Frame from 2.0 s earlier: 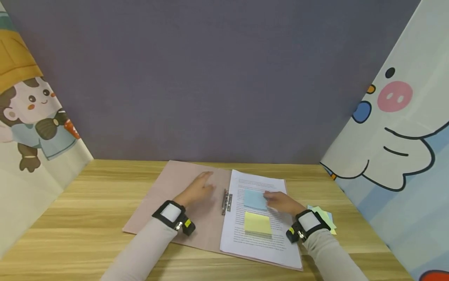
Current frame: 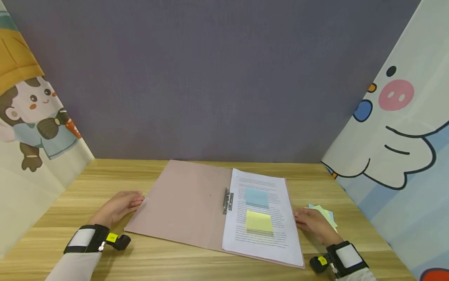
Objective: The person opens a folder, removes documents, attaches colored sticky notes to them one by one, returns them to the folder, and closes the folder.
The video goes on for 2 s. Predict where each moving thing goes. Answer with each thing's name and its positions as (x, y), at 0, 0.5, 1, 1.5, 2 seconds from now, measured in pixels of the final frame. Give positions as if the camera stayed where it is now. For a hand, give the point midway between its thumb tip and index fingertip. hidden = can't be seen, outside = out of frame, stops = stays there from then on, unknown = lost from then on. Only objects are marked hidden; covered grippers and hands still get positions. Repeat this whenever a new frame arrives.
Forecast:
left hand: (139, 197) (139, 188) (141, 173) (161, 162) (197, 175)
right hand: (299, 215) (300, 215) (298, 214) (291, 211) (288, 211)

